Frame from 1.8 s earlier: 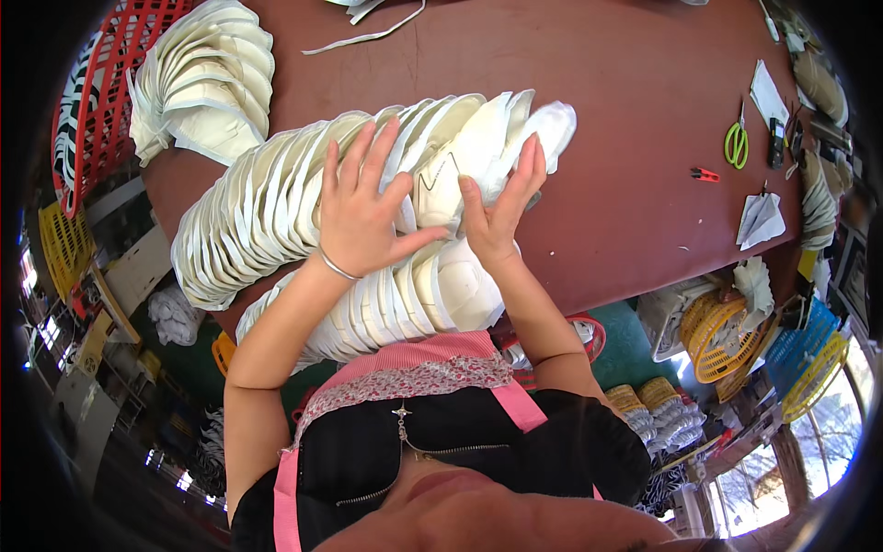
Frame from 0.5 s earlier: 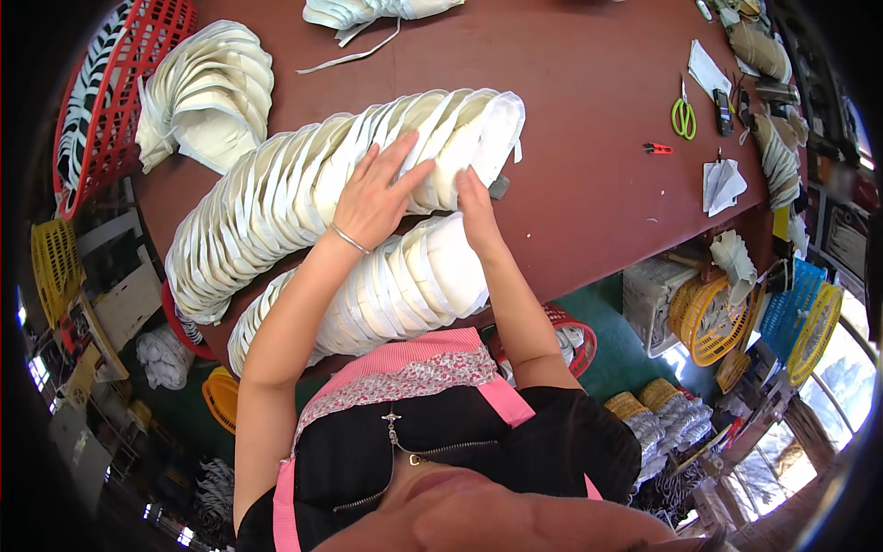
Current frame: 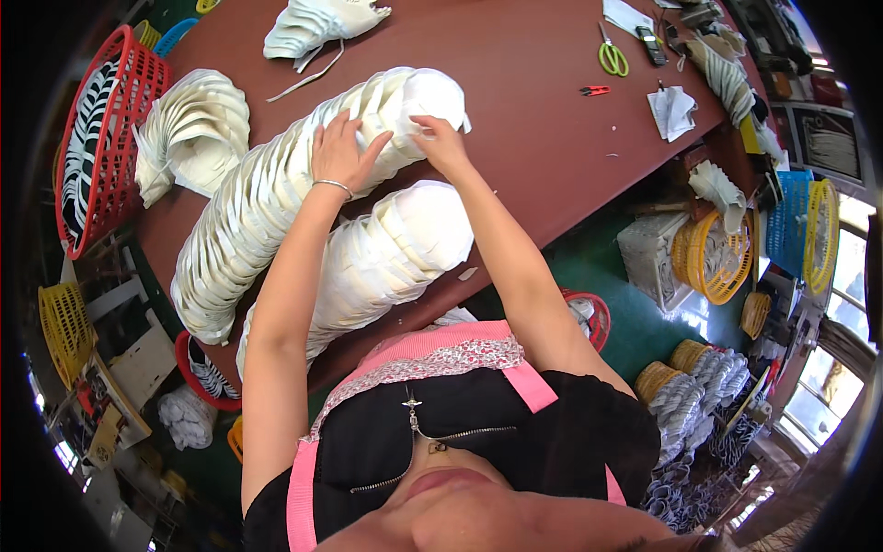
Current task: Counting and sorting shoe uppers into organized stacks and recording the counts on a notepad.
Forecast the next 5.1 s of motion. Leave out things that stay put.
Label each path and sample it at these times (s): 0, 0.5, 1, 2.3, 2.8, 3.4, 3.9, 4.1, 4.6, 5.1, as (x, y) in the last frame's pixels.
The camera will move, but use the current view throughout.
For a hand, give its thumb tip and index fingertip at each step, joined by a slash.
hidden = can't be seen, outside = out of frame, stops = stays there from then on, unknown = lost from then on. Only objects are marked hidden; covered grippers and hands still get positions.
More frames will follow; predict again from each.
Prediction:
cream shoe upper: (430, 108) (438, 101) (443, 97) (450, 106) (482, 18) stops
cream shoe upper: hidden hidden hidden (412, 98) (412, 98) (414, 113) (532, 8) (565, 43) (539, 40) (539, 40)
left hand: (383, 139)/(360, 115) (369, 134)/(348, 125) (370, 136)/(349, 127) (420, 147)/(379, 124) (388, 130)/(364, 121) (379, 131)/(365, 121) (360, 138)/(341, 108) (369, 130)/(356, 101) (355, 132)/(346, 113) (349, 131)/(349, 106)
right hand: (412, 136)/(415, 123) (429, 122)/(421, 120) (433, 121)/(424, 122) (467, 149)/(467, 134) (525, 49)/(527, 37) (443, 107)/(438, 104) (521, 62)/(523, 52) (540, 51)/(547, 50) (401, 125)/(399, 123) (397, 148)/(406, 147)

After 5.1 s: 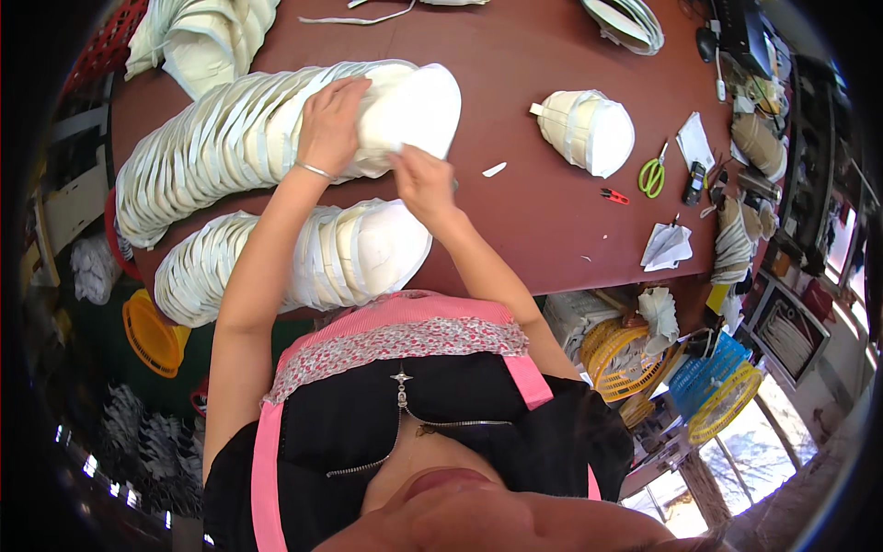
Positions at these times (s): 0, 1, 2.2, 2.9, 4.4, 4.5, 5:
long nested stack of cream shoe uppers: (255, 131) (229, 142) (229, 139) (226, 137) (212, 154) (224, 138) (217, 139)
cream shoe upper: hidden (384, 112) (616, 142) hidden hidden hidden hidden
cream shoe upper: hidden hidden hidden hidden (347, 113) (352, 107) (698, 193)
left hand: (353, 109)/(368, 81) (337, 103)/(342, 82) (328, 114)/(339, 92) (321, 104)/(340, 81) (307, 96)/(309, 72) (310, 92)/(313, 70) (303, 88)/(307, 65)
right hand: (389, 159)/(400, 161) (405, 112)/(401, 110) (336, 147)/(352, 111) (334, 167)/(340, 146) (341, 138)/(352, 115) (339, 146)/(339, 133) (681, 165)/(687, 159)

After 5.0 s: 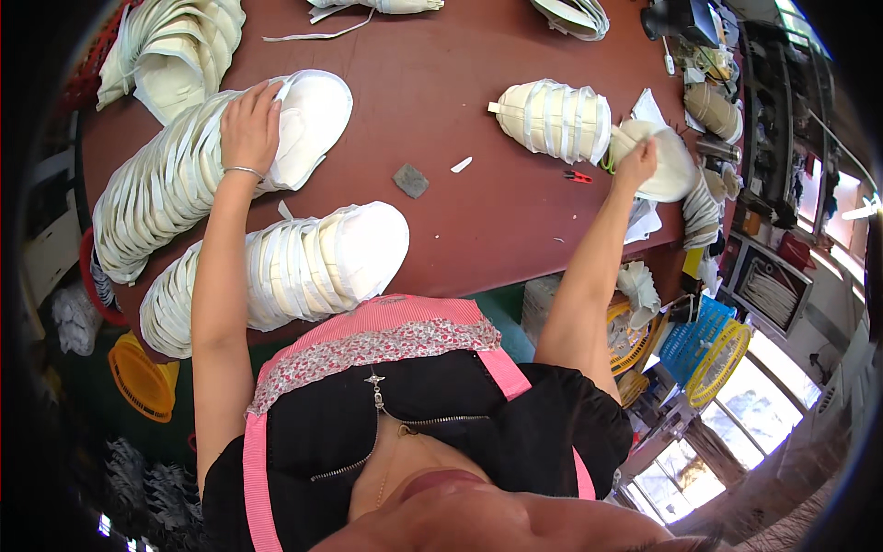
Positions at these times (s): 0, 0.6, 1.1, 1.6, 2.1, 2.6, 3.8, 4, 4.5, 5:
long nested stack of cream shoe uppers: (193, 166) (187, 175) (185, 171) (185, 173) (177, 181) (175, 182) (196, 170) (196, 170) (171, 188) (173, 186)
short nested stack of cream shoe uppers: (555, 120) (555, 120) (555, 120) (555, 120) (555, 120) (555, 120) (525, 108) (500, 99) stops
cream shoe upper: (655, 159) (555, 87) (555, 87) hidden hidden hidden hidden hidden hidden hidden
cream shoe upper: (312, 124) (310, 119) (301, 123) (613, 24) (569, 82) (569, 82) hidden hidden hidden hidden
cream shoe upper: hidden hidden hidden (291, 132) (291, 132) (293, 126) (579, 115) (555, 111) (552, 118) hidden
cream shoe upper: hidden hidden hidden hidden hidden hidden (282, 135) (282, 135) (292, 120) (292, 120)
left hand: (271, 108)/(274, 86) (268, 116)/(268, 95) (259, 107)/(263, 89) (260, 116)/(259, 94) (258, 125)/(248, 100) (252, 115)/(246, 96) (476, 118)/(453, 93) (433, 137)/(429, 106) (228, 154)/(227, 133) (230, 145)/(230, 127)
right hand: (635, 136)/(640, 130) (285, 152)/(293, 131) (294, 144)/(296, 117) (597, 70)/(599, 57) (393, 108)/(403, 92) (305, 121)/(304, 115) (553, 88)/(545, 84) (533, 80)/(551, 86) (260, 152)/(275, 130) (290, 124)/(297, 113)

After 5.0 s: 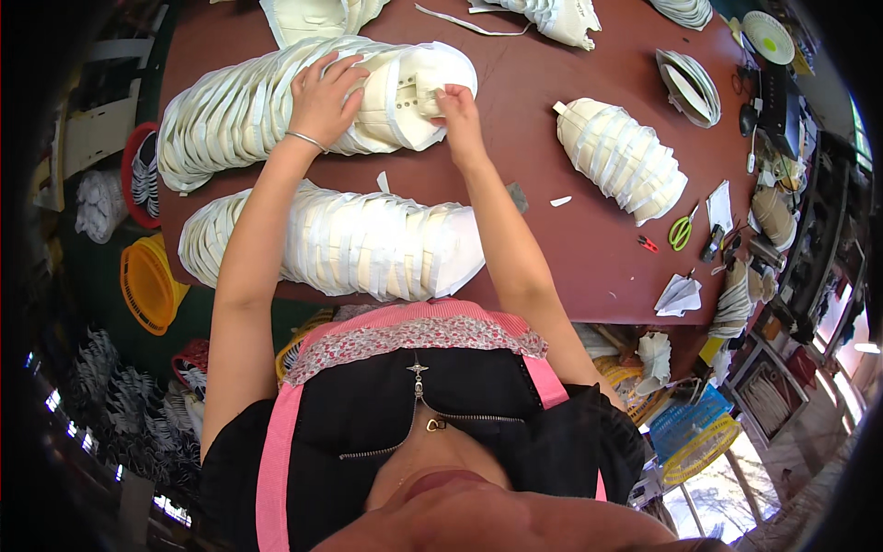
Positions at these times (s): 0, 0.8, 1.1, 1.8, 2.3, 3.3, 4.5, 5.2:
long nested stack of cream shoe uppers: (283, 103) (287, 97) (280, 98) (267, 100) (285, 94) (257, 102) (285, 98) (255, 105)
short nested stack of cream shoe uppers: (621, 156) (621, 156) (622, 163) (622, 163) (622, 163) (622, 163) (583, 111) (580, 100)
cream shoe upper: (430, 94) (668, 199) (666, 208) hidden hidden hidden hidden hidden
cream shoe upper: hidden hidden hidden (402, 93) (722, 283) (662, 203) hidden hidden
cream shoe upper: hidden hidden hidden hidden (386, 90) (390, 96) (654, 147) (648, 131)
left hand: (359, 90)/(366, 72) (347, 77)/(358, 44) (354, 78)/(365, 49) (351, 74)/(366, 51) (334, 72)/(357, 48) (344, 72)/(363, 50) (337, 71)/(353, 56) (329, 79)/(338, 54)
right hand: (427, 98)/(435, 90) (679, 204)/(690, 208) (424, 106)/(445, 85) (357, 117)/(371, 106) (706, 253)/(703, 251) (421, 87)/(422, 86) (651, 124)/(655, 124) (399, 97)/(402, 91)

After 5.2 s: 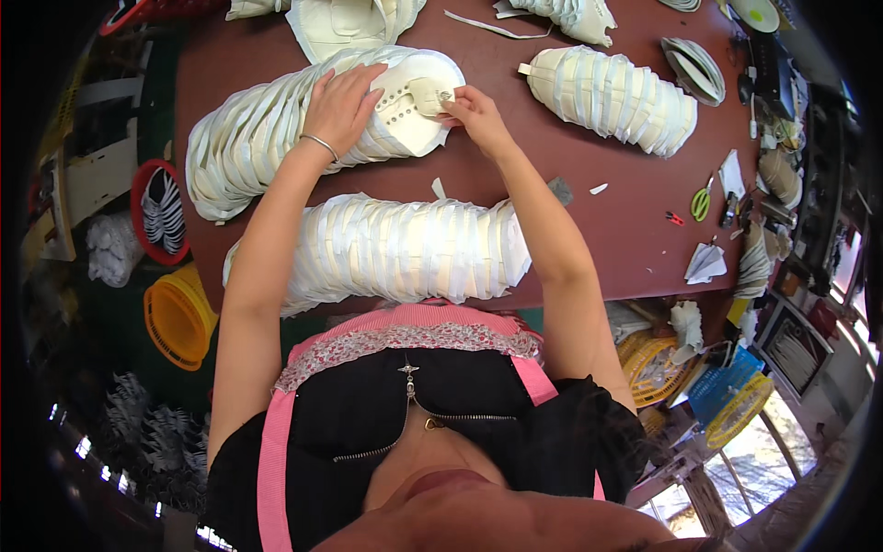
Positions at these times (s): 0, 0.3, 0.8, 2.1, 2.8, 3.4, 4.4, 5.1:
long nested stack of cream shoe uppers: (304, 121) (300, 122) (300, 120) (297, 126) (299, 121) (286, 128) (277, 130) (279, 132)
cream shoe upper: (418, 103) (424, 97) (472, 103) (741, 161) (684, 131) hidden hidden hidden
cream shoe upper: hidden hidden hidden (391, 99) (391, 99) (382, 93) (450, 84) (449, 79)
left hand: (378, 91)/(383, 65) (370, 89)/(385, 62) (362, 90)/(374, 76) (342, 102)/(349, 68) (339, 100)/(334, 71) (331, 103)/(341, 74) (327, 99)/(342, 71) (341, 111)/(349, 105)
right hand: (442, 105)/(441, 99) (411, 118)/(419, 102) (395, 118)/(417, 86) (724, 181)/(736, 173) (435, 99)/(453, 81) (393, 110)/(388, 96) (382, 112)/(409, 79) (391, 104)/(404, 79)

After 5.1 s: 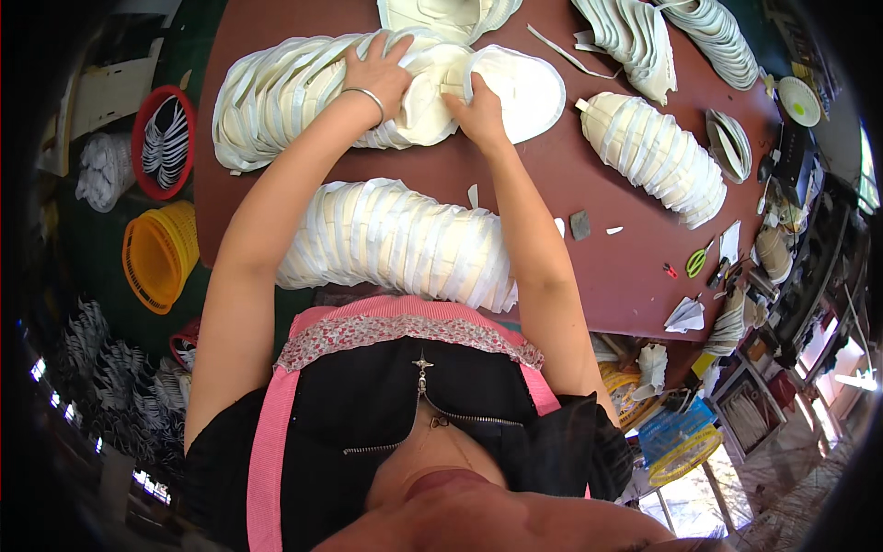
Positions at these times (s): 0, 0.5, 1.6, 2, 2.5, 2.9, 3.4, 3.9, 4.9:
long nested stack of cream shoe uppers: (324, 94) (322, 94) (322, 93) (343, 91) (329, 81) (337, 82) (338, 81) (329, 84) (331, 85)
short nested stack of cream shoe uppers: (654, 155) (654, 155) (654, 155) (654, 155) (640, 144) (658, 156) stops
cream shoe upper: (517, 94) (517, 87) (457, 100) (676, 243) (706, 206) (710, 214) hidden hidden hidden
cream shoe upper: hidden hidden hidden (406, 89) (406, 89) (418, 76) (430, 78) (445, 84) (537, 145)
left hand: (395, 91)/(403, 86) (421, 82)/(417, 75) (415, 59)/(421, 49) (358, 84)/(364, 39) (250, 100)/(226, 80) (271, 83)/(243, 69) (284, 73)/(252, 64) stops
right hand: (445, 98)/(463, 76) (476, 86)/(476, 77) (395, 122)/(408, 124) (665, 263)/(669, 251) (717, 199)/(722, 210) (395, 110)/(418, 85) (435, 87)/(425, 71) (446, 109)/(459, 114) (438, 74)/(442, 63)

